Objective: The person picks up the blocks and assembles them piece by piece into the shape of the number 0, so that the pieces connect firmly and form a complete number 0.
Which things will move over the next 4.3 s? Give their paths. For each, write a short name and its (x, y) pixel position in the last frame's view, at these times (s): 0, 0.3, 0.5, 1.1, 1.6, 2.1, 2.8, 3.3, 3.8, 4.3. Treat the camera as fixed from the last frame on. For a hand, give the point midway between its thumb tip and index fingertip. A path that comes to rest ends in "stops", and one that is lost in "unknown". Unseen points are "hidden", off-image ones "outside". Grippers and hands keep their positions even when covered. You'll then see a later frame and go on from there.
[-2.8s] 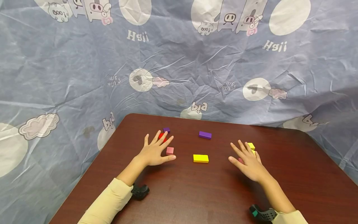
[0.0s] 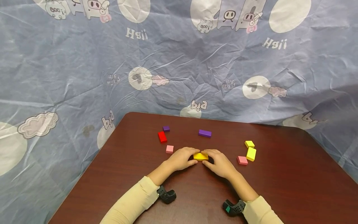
yellow rectangular block: (201, 157) (200, 157) (200, 158) (200, 165) (199, 175) (199, 181) stops
left hand: (203, 157) (202, 157) (202, 157) (202, 165) (200, 176) (200, 182) stops
right hand: (206, 158) (206, 158) (206, 158) (206, 166) (205, 177) (205, 183) (208, 179) (238, 158) (246, 159) (243, 160)

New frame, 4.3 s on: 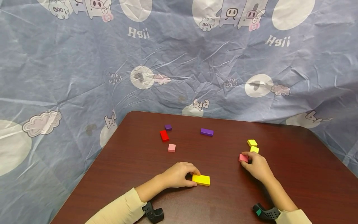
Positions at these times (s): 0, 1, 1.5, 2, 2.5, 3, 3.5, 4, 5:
pink square block: (243, 158) (231, 160) (226, 162) (221, 165) (215, 173) (215, 175) stops
right hand: (246, 158) (234, 160) (228, 162) (223, 164) (216, 173) (216, 176) (215, 176) (215, 176) (211, 177)

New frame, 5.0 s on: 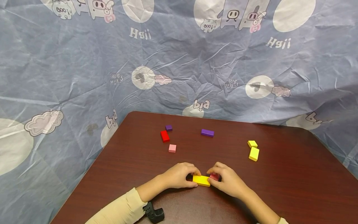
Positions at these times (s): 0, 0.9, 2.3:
pink square block: (172, 148) (173, 149) (183, 158)
left hand: (203, 182) (180, 149) (189, 159)

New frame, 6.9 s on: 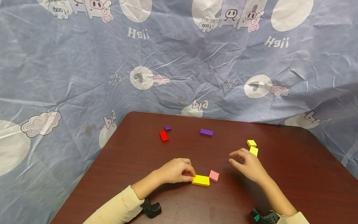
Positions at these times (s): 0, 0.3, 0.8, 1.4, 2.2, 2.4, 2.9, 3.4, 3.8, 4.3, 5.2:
pale yellow rectangular block: (253, 152) (253, 152) (253, 153) (251, 154) (247, 154) (244, 154) (233, 155) (222, 159) (218, 161) (217, 161) (215, 163)
right hand: (234, 159) (248, 153) (255, 154) (255, 155) (252, 155) (249, 155) (237, 157) (225, 161) (221, 163) (220, 164) (218, 165)

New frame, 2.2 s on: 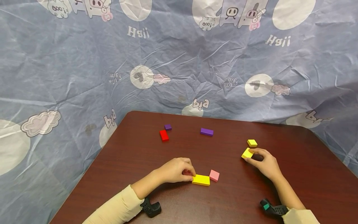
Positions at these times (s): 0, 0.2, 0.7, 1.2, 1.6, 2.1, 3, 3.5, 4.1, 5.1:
pale yellow rectangular block: (247, 154) (245, 154) (233, 155) (222, 158) (218, 160) (217, 161) stops
left hand: (198, 178) (198, 179) (198, 179) (197, 179) (198, 178) (198, 179) (197, 179) (197, 179) (197, 179) (195, 165)
right hand: (252, 154) (250, 154) (238, 156) (225, 161) (222, 163) (221, 164) (218, 165) (218, 165) (217, 169) (216, 169)

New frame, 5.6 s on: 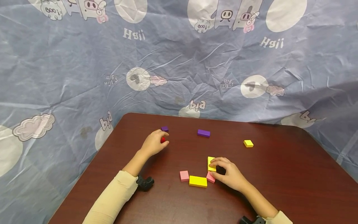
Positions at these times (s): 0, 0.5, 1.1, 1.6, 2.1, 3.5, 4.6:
red rectangular block: (163, 139) (161, 137) (162, 138) (174, 146) (182, 156) (185, 162) (185, 163)
left hand: (172, 140) (166, 136) (168, 138) (180, 147) (189, 157) (191, 162) (190, 162)

